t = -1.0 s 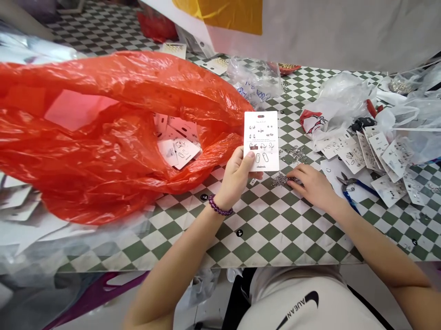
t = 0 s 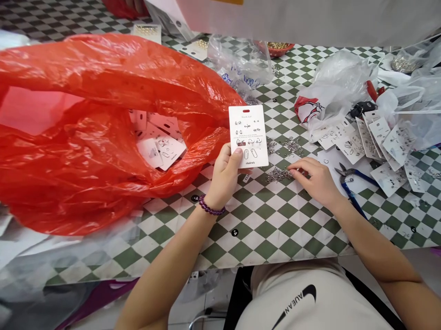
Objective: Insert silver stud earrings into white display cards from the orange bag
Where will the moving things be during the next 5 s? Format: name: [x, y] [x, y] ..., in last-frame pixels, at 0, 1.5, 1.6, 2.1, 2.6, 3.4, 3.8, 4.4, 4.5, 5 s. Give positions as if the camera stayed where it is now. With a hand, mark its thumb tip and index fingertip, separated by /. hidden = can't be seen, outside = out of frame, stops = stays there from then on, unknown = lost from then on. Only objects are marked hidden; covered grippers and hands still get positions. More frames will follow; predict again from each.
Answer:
white earring display card: [248, 137] [258, 139] [258, 140] [255, 138] [260, 140] [270, 149] [268, 146] [269, 148] [270, 148] [274, 149]
left hand: [242, 147]/[243, 146] [262, 164]/[254, 153] [261, 164]/[253, 152] [259, 162]/[250, 152] [261, 165]/[254, 154] [267, 172]/[262, 162] [266, 170]/[261, 159] [268, 171]/[262, 160] [268, 171]/[263, 159] [272, 173]/[266, 161]
right hand: [292, 169]/[287, 171] [291, 172]/[289, 164] [293, 170]/[289, 165] [288, 169]/[284, 169] [295, 163]/[291, 164] [286, 172]/[287, 171] [292, 166]/[290, 160] [293, 168]/[294, 164] [292, 168]/[296, 164] [288, 171]/[291, 167]

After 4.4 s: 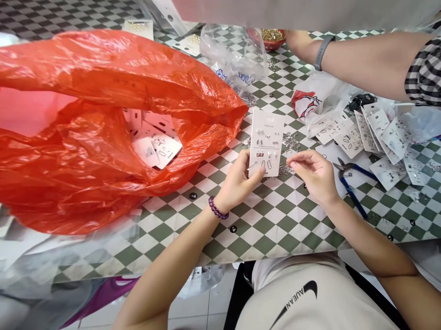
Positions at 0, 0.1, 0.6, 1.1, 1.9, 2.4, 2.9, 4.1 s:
white earring display card: [266, 144] [267, 144] [271, 145] [274, 148] [271, 150] [238, 138] [231, 135] [231, 139]
small silver stud earring: [288, 163] [289, 161] [284, 166] [286, 165] [279, 174] hidden hidden hidden
left hand: [265, 167]/[260, 156] [265, 167]/[260, 156] [269, 169]/[263, 157] [272, 172]/[266, 160] [280, 175]/[263, 157] [254, 160]/[250, 156] [244, 155]/[243, 151] [247, 159]/[245, 156]
right hand: [290, 163]/[292, 159] [289, 163]/[293, 160] [286, 166]/[289, 162] [287, 166]/[294, 164] [278, 174]/[279, 168] [292, 141]/[285, 142] [284, 135]/[282, 145] [273, 137]/[271, 141]

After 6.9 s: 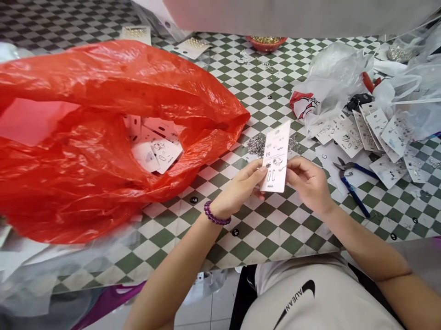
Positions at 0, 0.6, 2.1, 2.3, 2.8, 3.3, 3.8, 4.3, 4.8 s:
white earring display card: [276, 158] [247, 136] [250, 165] [248, 170] [251, 168] [258, 170] [251, 171] [253, 171] [255, 170]
left hand: [268, 164]/[273, 164] [249, 156]/[250, 138] [254, 172]/[256, 181] [261, 178]/[258, 184] [260, 176]/[260, 178] [265, 179]/[257, 186] [265, 184]/[252, 186] [264, 183]/[254, 184] [263, 181]/[256, 183]
right hand: [282, 170]/[280, 172] [305, 146]/[292, 142] [283, 175]/[280, 178] [271, 185]/[266, 189] [271, 185]/[266, 188] [272, 187]/[268, 191] stops

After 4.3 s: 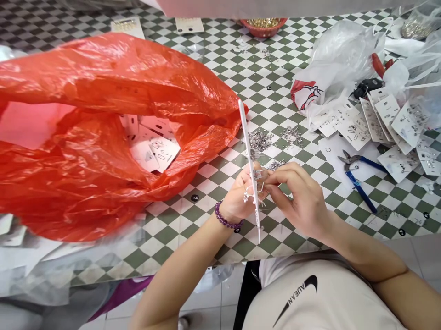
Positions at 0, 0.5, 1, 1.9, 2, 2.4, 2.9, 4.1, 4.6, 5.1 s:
white earring display card: [250, 169] [251, 168] [254, 167] [242, 175] [244, 176] [260, 178] [264, 178] [287, 171] [268, 175] [270, 191]
left hand: [260, 182]/[252, 182] [259, 180]/[254, 181] [260, 182]/[255, 179] [266, 180]/[254, 186] [267, 181]/[254, 188] [269, 192]/[259, 187] [270, 192]/[264, 183] [258, 163]/[259, 141] [262, 167]/[266, 160] [264, 176]/[265, 174]
right hand: [272, 184]/[268, 190] [271, 183]/[269, 190] [271, 182]/[269, 189] [271, 185]/[267, 191] [271, 186]/[268, 191] [272, 188]/[271, 191] [273, 188]/[271, 192] [296, 174]/[296, 180] [282, 188]/[283, 193] [289, 177]/[286, 182]

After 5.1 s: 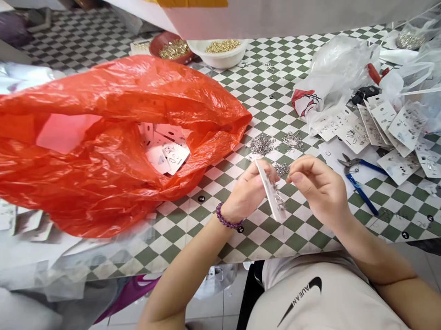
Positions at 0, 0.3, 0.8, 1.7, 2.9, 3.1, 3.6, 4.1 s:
white earring display card: [271, 190] [287, 208] [282, 211] [282, 210] [281, 215] [282, 214] [280, 200] [269, 157]
left hand: [266, 176]/[267, 175] [273, 189]/[269, 190] [271, 188]/[264, 192] [270, 188]/[265, 194] [273, 188]/[264, 195] [275, 189]/[264, 196] [277, 183]/[268, 187] [256, 157]/[257, 155]
right hand: [288, 177]/[286, 182] [277, 181]/[274, 186] [274, 184]/[271, 189] [279, 182]/[274, 190] [278, 189]/[275, 192] [277, 191]/[275, 192] [274, 185]/[274, 189] [286, 169]/[288, 144]

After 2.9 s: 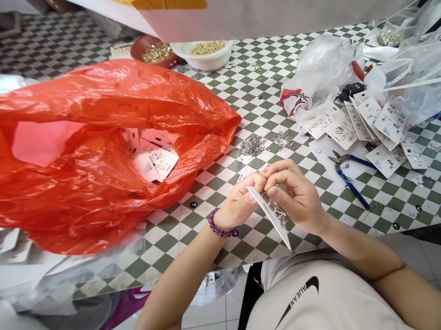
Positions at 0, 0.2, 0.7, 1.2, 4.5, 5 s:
white earring display card: [271, 216] [272, 215] [271, 201] [258, 158] hidden hidden
large orange plastic bag: [101, 153] [101, 153] [101, 153] hidden [100, 139] [69, 180]
left hand: [262, 189]/[254, 197] [264, 190]/[255, 198] [266, 184]/[258, 188] [244, 159]/[247, 156] outside outside
right hand: [266, 190]/[264, 193] [266, 192]/[264, 193] [263, 186]/[264, 189] [276, 169]/[277, 143] unknown

